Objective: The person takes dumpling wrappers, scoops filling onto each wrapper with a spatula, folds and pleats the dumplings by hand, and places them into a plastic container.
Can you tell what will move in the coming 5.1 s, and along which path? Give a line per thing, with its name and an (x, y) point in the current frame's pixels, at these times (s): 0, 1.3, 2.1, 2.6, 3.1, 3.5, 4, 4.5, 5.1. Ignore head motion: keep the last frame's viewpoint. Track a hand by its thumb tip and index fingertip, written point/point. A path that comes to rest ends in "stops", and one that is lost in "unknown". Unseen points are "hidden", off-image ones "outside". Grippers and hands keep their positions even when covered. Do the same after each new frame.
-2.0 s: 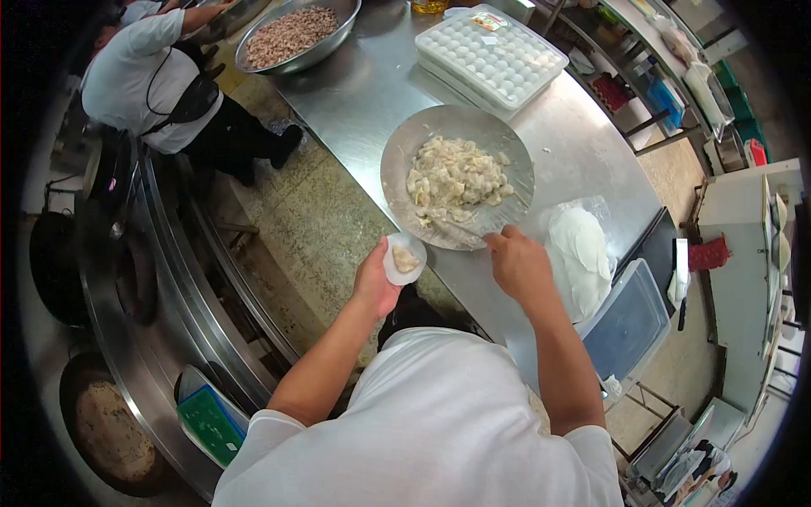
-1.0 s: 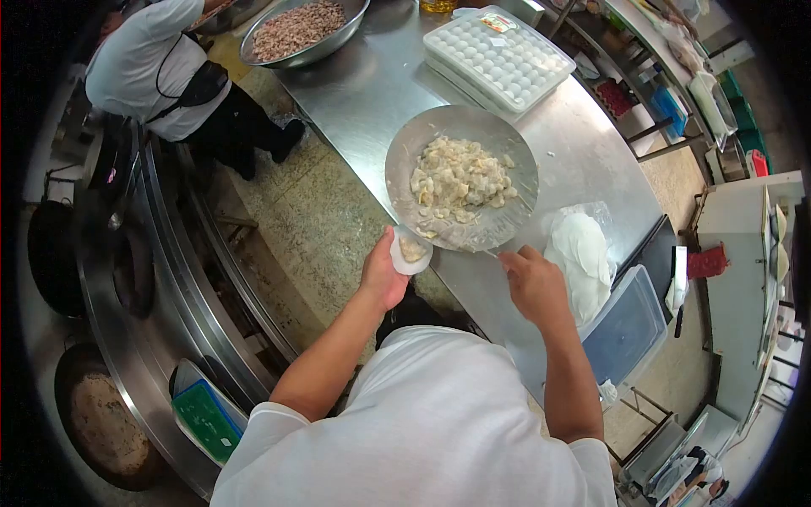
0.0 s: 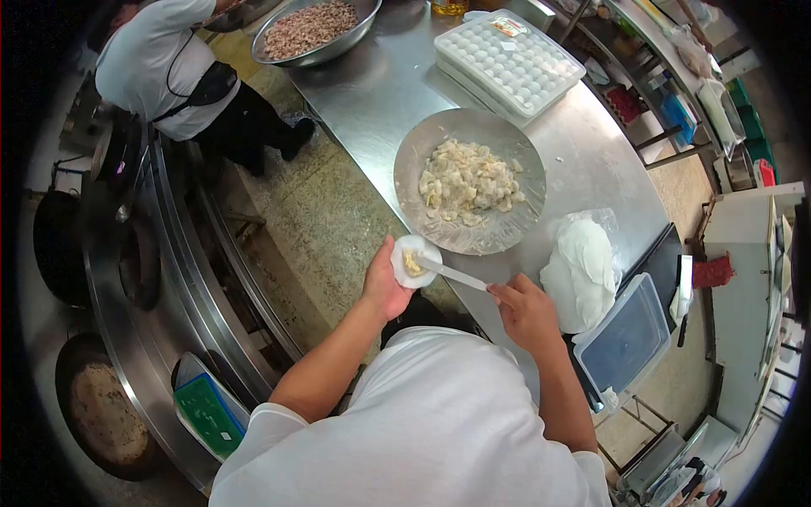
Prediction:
metal filling spatula: (454, 274) (482, 271) (495, 260) (502, 255) stops
round white dumpling wrapper: (414, 261) (435, 261) (536, 279) (548, 355) (548, 369) (547, 368) (564, 373) (565, 369) (581, 365)
left hand: (386, 232)/(417, 234) (407, 222)/(444, 234) (473, 234)/(539, 244) (545, 388)/(579, 330) (561, 392)/(579, 347) (565, 383)/(570, 352) (562, 382)/(580, 366) (570, 382)/(588, 363) (578, 373)/(589, 352)
right hand: (502, 297)/(492, 288) (536, 286)/(526, 279) (541, 311)/(562, 308) (560, 368)/(591, 352) (558, 376)/(581, 372) (558, 373)/(576, 373) (582, 375)/(606, 377) (570, 374)/(593, 371) (583, 368)/(605, 367)

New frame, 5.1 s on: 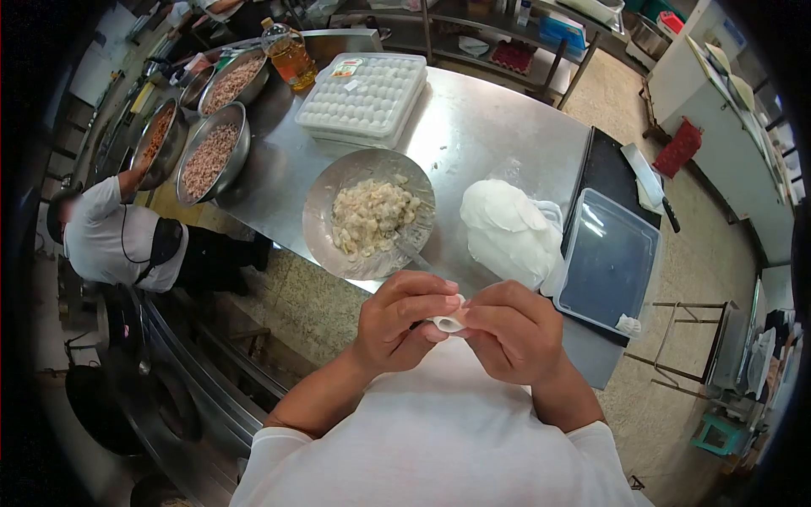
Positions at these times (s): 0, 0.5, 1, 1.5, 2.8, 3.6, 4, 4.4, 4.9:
round white dumpling wrapper: (447, 319) (469, 290) (513, 304) (608, 327) (618, 326) hidden hidden hidden (615, 326)
round white dumpling wrapper: hidden hidden hidden hidden hidden hidden (523, 215) (569, 233) (463, 274)
left hand: (458, 328)/(453, 304) (455, 302)/(457, 247) (497, 299)/(512, 257) (584, 330)/(596, 305) (565, 316)/(572, 312) (515, 326)/(520, 315) (469, 326)/(473, 317) (459, 315)/(466, 305) (422, 230)/(472, 238)
right hand: (456, 321)/(467, 310) (473, 308)/(484, 299) (516, 319)/(524, 285) (609, 336)/(618, 318) (626, 332)/(620, 320) (527, 224)/(543, 221) (546, 212)/(550, 209) (590, 229)/(595, 221) (506, 273)/(501, 256)

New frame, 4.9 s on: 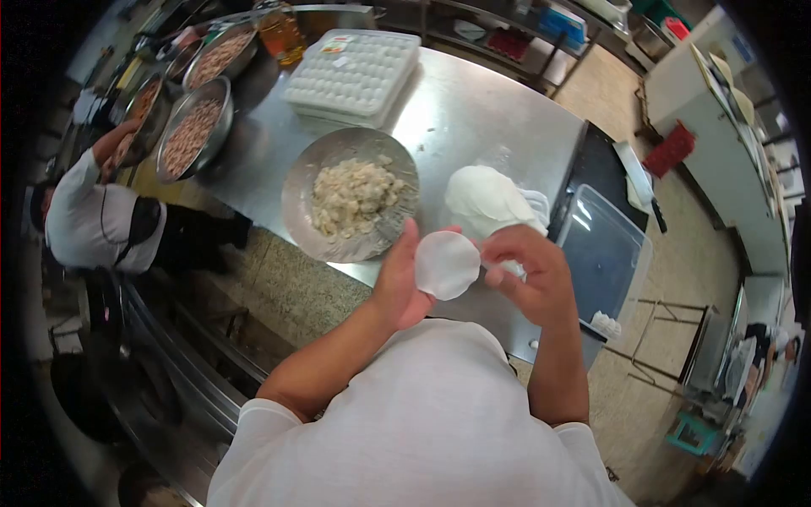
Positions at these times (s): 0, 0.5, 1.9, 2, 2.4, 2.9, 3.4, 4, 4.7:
metal filling spatula: (388, 233) (388, 229) (380, 248) (367, 250) (370, 276) (389, 228) (382, 235) (373, 244) (373, 244)
round white dumpling wrapper: (446, 264) (345, 282) (334, 283) (333, 280) (338, 288) (327, 262) (348, 258) (367, 319) (370, 323)
left hand: (405, 215)/(457, 225) (334, 274)/(338, 248) (303, 273)/(322, 261) (301, 271)/(320, 260) (306, 276)/(328, 265) (289, 251)/(318, 232) (287, 268)/(351, 231) (399, 352)/(384, 298) (394, 319)/(390, 297)
right hand: (492, 265)/(488, 248) (410, 237)/(413, 236) (415, 247)/(399, 240) (411, 248)/(396, 243) (421, 275)/(401, 270) (416, 244)/(413, 237) (386, 266)/(392, 246) (409, 321)/(408, 313) (409, 324)/(407, 313)

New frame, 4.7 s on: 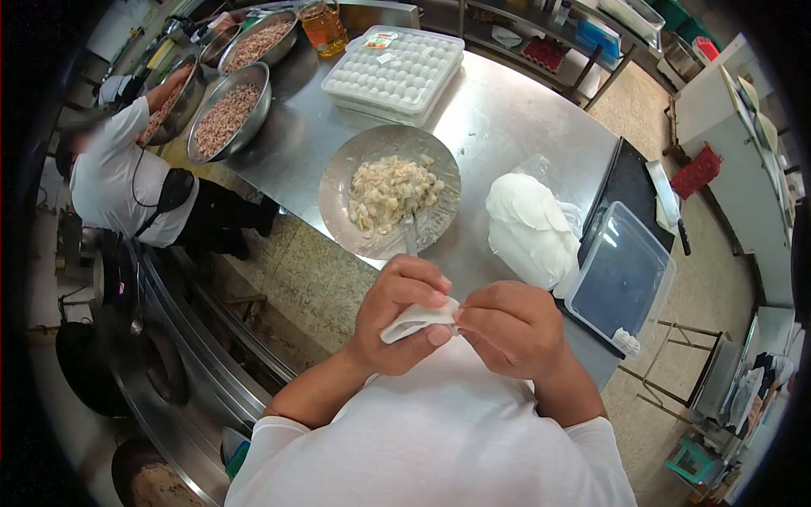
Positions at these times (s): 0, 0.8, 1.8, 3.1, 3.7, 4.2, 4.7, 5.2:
round white dumpling wrapper: (421, 321) (432, 312) (456, 305) (518, 296) (606, 341) (604, 335) (612, 329) (617, 329)
left hand: (446, 319)/(446, 296) (446, 325)/(442, 294) (464, 327)/(455, 291) (508, 292)/(527, 260) (597, 345)/(610, 323) (582, 325)/(582, 319) (586, 273)/(590, 267) (567, 278)/(576, 262)
right hand: (456, 325)/(459, 314) (461, 316)/(459, 310) (464, 304)/(470, 292) (529, 313)/(530, 286) (615, 351)/(621, 332) (615, 342)/(612, 330) (613, 338)/(618, 316) (586, 322)/(590, 316)

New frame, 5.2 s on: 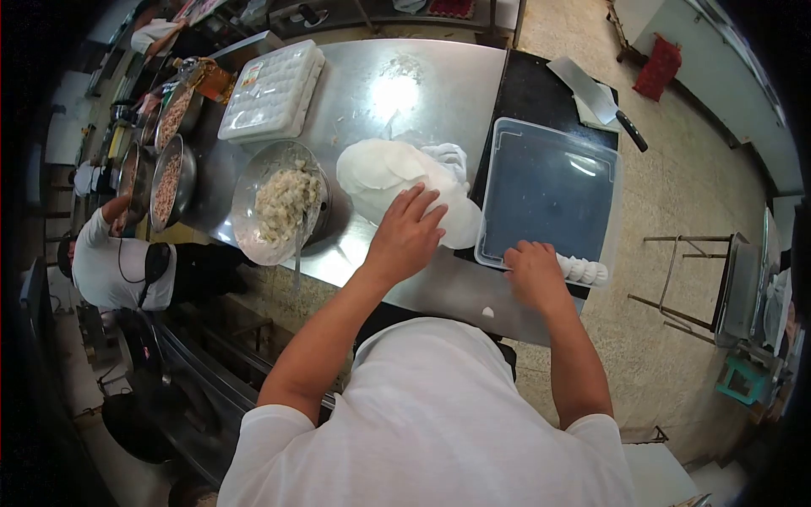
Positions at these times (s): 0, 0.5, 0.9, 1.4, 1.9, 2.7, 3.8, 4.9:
metal filling spatula: (299, 255) (299, 255) (299, 255) (299, 255) (299, 255) (299, 255) (287, 220) (274, 239)
round white dumpling wrapper: hidden hidden (441, 218) (481, 234) (380, 251) (343, 262) (239, 294) (274, 286)
left hand: (439, 227)/(442, 206) (412, 224)/(416, 205) (405, 234)/(408, 216) (405, 248)/(408, 234) (373, 231)/(397, 221) (328, 250)/(344, 241) (223, 293)/(233, 280) (253, 277)/(270, 270)
right hand: (506, 268)/(508, 259) (439, 214)/(457, 219) (449, 216)/(458, 222) (494, 238)/(498, 223) (386, 262)/(385, 241) (354, 254)/(357, 255) (305, 212)/(311, 212) (295, 229)/(290, 228)

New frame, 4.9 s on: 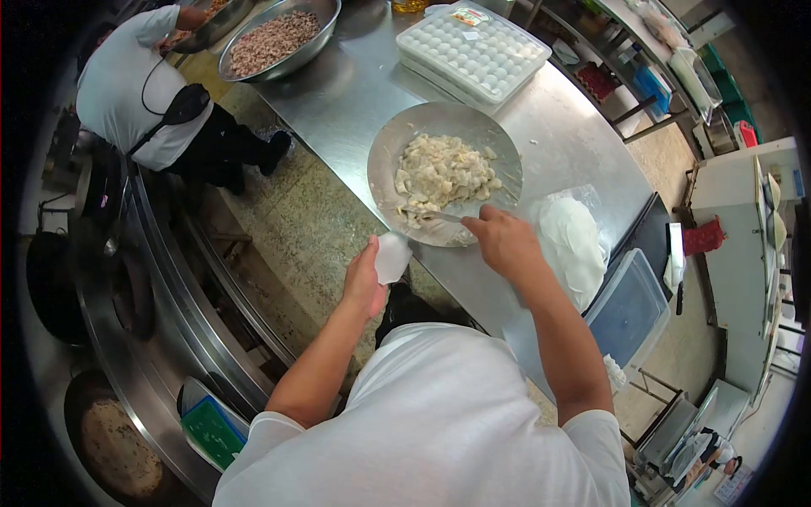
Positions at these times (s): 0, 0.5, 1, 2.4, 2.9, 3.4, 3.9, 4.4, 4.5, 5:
metal filling spatula: (446, 218) (453, 231) (427, 259) (469, 245) (463, 265) (457, 260) (451, 247) (447, 266) (443, 269) (464, 257)
round white dumpling wrapper: (392, 257) (393, 254) (397, 255) (405, 264) (415, 260) (395, 255) (388, 256) (405, 259) (405, 262) (397, 252)
left hand: (372, 233)/(391, 234) (370, 229)/(390, 230) (367, 228)/(391, 228) (381, 237)/(403, 238) (392, 232)/(421, 232) (362, 230)/(394, 226) (355, 234)/(384, 229) (371, 230)/(401, 230) (374, 233)/(406, 234) (361, 230)/(399, 225)
right hand: (485, 230)/(469, 220) (500, 249)/(485, 238) (478, 275)/(462, 266) (513, 263)/(501, 255) (516, 282)/(504, 272) (509, 275)/(495, 263) (492, 269)/(481, 258) (496, 282)/(483, 272) (494, 285)/(480, 277) (516, 282)/(504, 274)

